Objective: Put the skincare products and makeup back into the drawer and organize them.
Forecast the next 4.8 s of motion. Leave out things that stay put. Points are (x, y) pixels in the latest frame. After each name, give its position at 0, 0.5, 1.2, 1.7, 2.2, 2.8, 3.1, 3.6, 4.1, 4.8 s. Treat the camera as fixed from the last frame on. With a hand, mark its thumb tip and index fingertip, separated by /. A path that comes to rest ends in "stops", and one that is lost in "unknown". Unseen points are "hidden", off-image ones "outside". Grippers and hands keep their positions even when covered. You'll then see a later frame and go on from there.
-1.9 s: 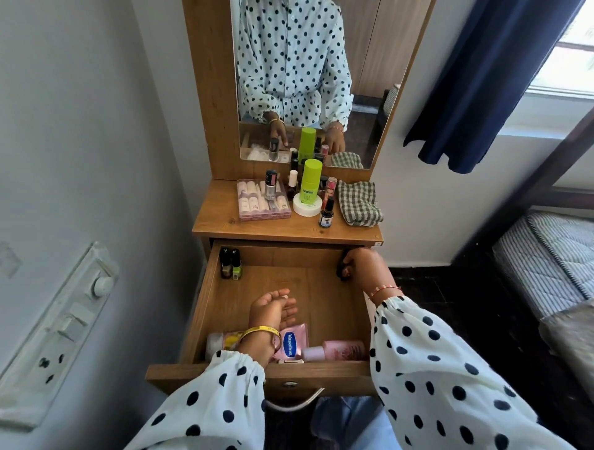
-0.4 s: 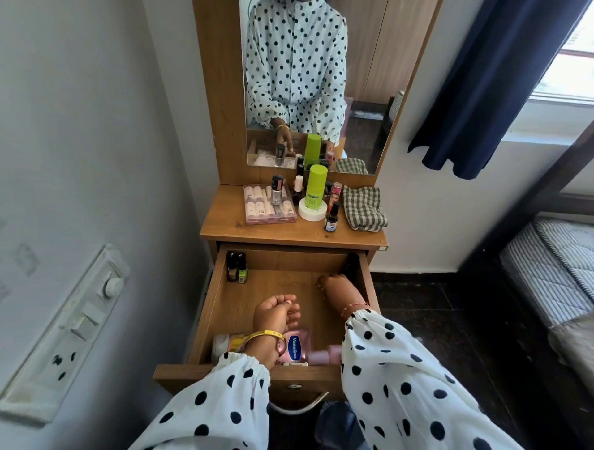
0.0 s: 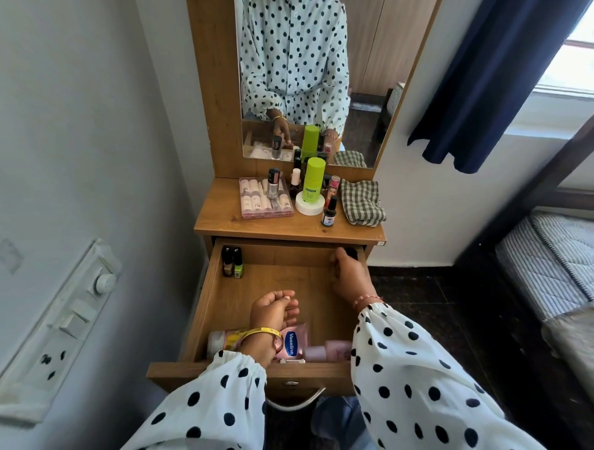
pink lip balm tube: (332, 189) (332, 189) (332, 189) (332, 189) (332, 189) (332, 187) (345, 173) (313, 207) (311, 229) (339, 269)
left hand: (286, 299)/(295, 295) (286, 299)/(294, 295) (287, 299)/(295, 295) (286, 299)/(295, 295) (288, 242)/(295, 240) (289, 212)/(298, 208) (299, 211)/(308, 210) (296, 208)/(309, 211) (293, 231)/(301, 229) (284, 295)/(295, 296)
right hand: (338, 270)/(333, 259) (356, 269)/(349, 264) (351, 269)/(347, 262) (352, 267)/(346, 262) (346, 196)/(344, 196) (341, 176)/(333, 176) (358, 161)/(353, 153) (326, 202)/(326, 188) (325, 221)/(327, 209) (341, 259)/(338, 255)

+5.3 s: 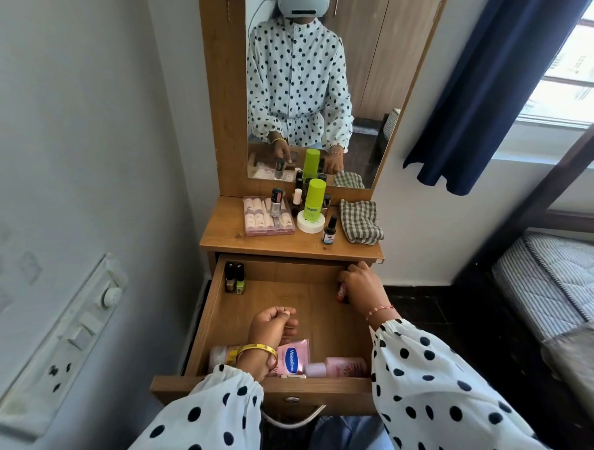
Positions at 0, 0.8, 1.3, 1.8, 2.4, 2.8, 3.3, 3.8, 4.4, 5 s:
lime green bottle: (314, 199) (314, 199) (314, 199) (313, 201) (315, 198) (297, 253) (303, 279) (302, 298) (352, 337) (348, 345)
left hand: (285, 312)/(297, 314) (284, 312)/(296, 313) (280, 289)/(291, 289) (283, 223)/(293, 222) (285, 218)/(292, 221) (263, 239)/(285, 256) (279, 273)/(286, 260) (277, 293)/(278, 269) (289, 320)/(300, 318) (286, 316)/(298, 316)
right hand: (340, 287)/(340, 276) (345, 284)/(342, 272) (316, 272)/(316, 268) (318, 194)/(317, 175) (317, 197)/(319, 175) (301, 246)/(309, 235) (307, 271)/(314, 265) (303, 309)/(302, 289) (354, 335)/(353, 312) (342, 323)/(343, 306)

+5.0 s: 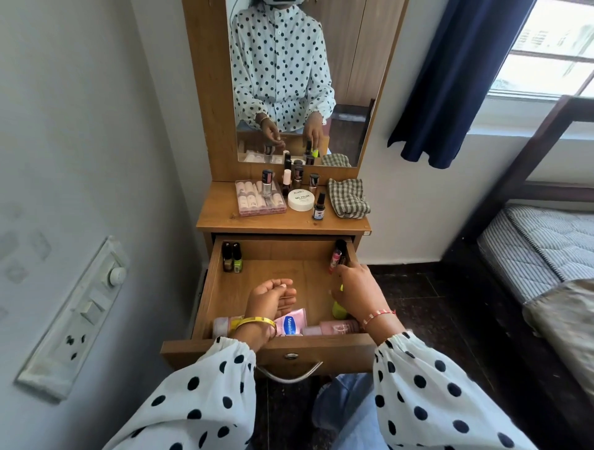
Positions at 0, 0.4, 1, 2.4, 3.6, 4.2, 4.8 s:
lime green bottle: (340, 305) (348, 293) stops
round white nail polish remover jar: (301, 199) (301, 199) (301, 199) (296, 217) (295, 272) (289, 276) (289, 279)
left hand: (282, 285)/(293, 284) (254, 258)/(267, 255) (258, 229)/(266, 226) (280, 230)/(285, 233) (276, 264)/(295, 273) (274, 271)/(294, 278) (272, 272)/(294, 279)
right hand: (334, 288)/(334, 274) (269, 289)/(272, 297) (286, 227)/(284, 226) (300, 251)/(294, 232) (302, 265)/(302, 264) (280, 287)/(293, 249) (279, 292)/(296, 257)

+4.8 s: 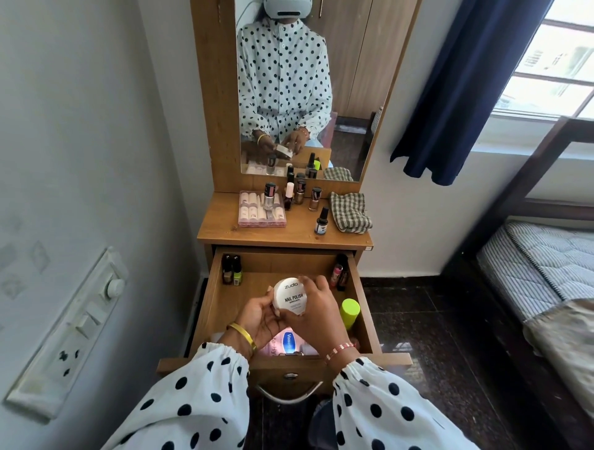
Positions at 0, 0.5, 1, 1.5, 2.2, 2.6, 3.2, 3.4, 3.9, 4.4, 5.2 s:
round white nail polish remover jar: (291, 296) (290, 296) (294, 298) (287, 294) (236, 310) (233, 318) stops
left hand: (273, 287)/(295, 295) (273, 281)/(292, 299) (287, 296)/(288, 292) (279, 293)/(282, 295) (212, 294)/(218, 285) (215, 293)/(222, 286) (242, 264)/(250, 258) (252, 232)/(258, 229) (255, 197)/(257, 190) (275, 199)/(268, 192) (277, 209)/(267, 198)
right hand: (280, 308)/(297, 272) (295, 293)/(295, 291) (301, 295)/(304, 289) (293, 292)/(293, 287) (240, 310)/(250, 305) (243, 318)/(244, 312) (261, 264)/(259, 262) (277, 222)/(274, 220) (272, 190)/(264, 182) (273, 193)/(275, 184) (322, 185)/(316, 181)

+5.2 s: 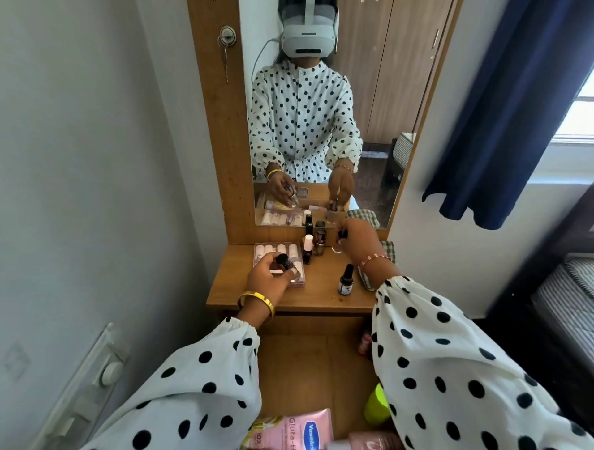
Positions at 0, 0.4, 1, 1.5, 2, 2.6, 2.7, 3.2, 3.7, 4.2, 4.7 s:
clear nail polish with black cap: (288, 266) (269, 283) (235, 345) (239, 348) (241, 351) (246, 359) (246, 359) hidden hidden hidden hidden
rose brown nail polish with black cap: (340, 240) (304, 262) (262, 341) (253, 348) (253, 350) hidden hidden hidden hidden hidden hidden
glitter nail polish with black cap: (319, 239) (319, 239) (319, 239) (319, 239) (319, 239) (319, 239) (319, 239) (319, 241) (330, 218) (291, 221) (280, 239)
left hand: (294, 270)/(283, 256) (277, 286)/(265, 266) (236, 351)/(243, 329) (235, 343)/(238, 328) (237, 341)/(238, 330) (266, 297)/(268, 283) (276, 282)/(279, 273) (293, 238)/(297, 232) (305, 237)/(303, 223) (296, 226)/(287, 209) (287, 241)/(275, 227)
right hand: (345, 239)/(338, 233) (306, 258)/(301, 246) (262, 343)/(258, 328) (256, 348)/(249, 334) (256, 346)/(251, 330) (288, 289)/(285, 283) (300, 268)/(296, 264) (322, 242)/(317, 232) (337, 213)/(340, 210) (307, 191)/(309, 198) (315, 226)/(307, 220)

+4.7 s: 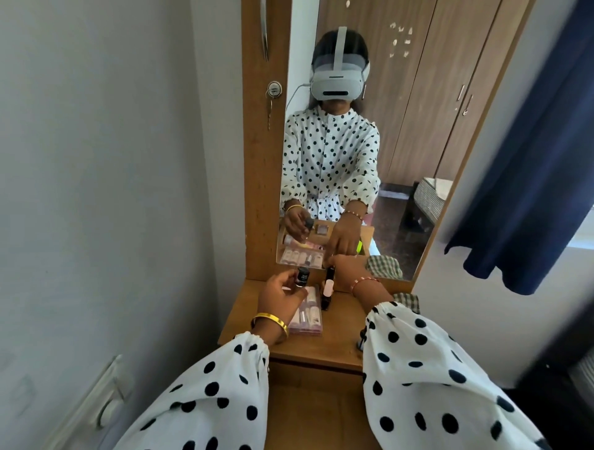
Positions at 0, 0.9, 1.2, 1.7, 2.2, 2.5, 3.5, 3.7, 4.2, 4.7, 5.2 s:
glitter nail polish with black cap: (300, 281) (313, 300) (297, 324) (236, 378) (230, 394) (232, 393) (290, 403) (279, 401) (270, 403) hidden hidden
orange nail polish with black cap: (330, 274) (350, 284) (319, 322) (277, 378) (270, 385) (267, 389) (268, 386) (268, 386) (268, 386) hidden hidden
left hand: (307, 286)/(296, 269) (324, 313)/(310, 290) (307, 341)/(295, 312) (245, 392)/(237, 367) (238, 406)/(231, 376) (237, 406)/(232, 378) (226, 413)/(241, 386) (227, 411)/(241, 386) (226, 410)/(240, 388) (250, 390)/(261, 371) (302, 372)/(311, 360)
right hand: (337, 271)/(328, 264) (363, 269)/(352, 259) (331, 302)/(322, 295) (285, 359)/(280, 346) (276, 376)/(271, 369) (272, 377)/(270, 364) (294, 406)/(292, 391) (285, 408)/(280, 390) (277, 409)/(271, 384) (317, 357)/(313, 345) (369, 336)/(365, 319)

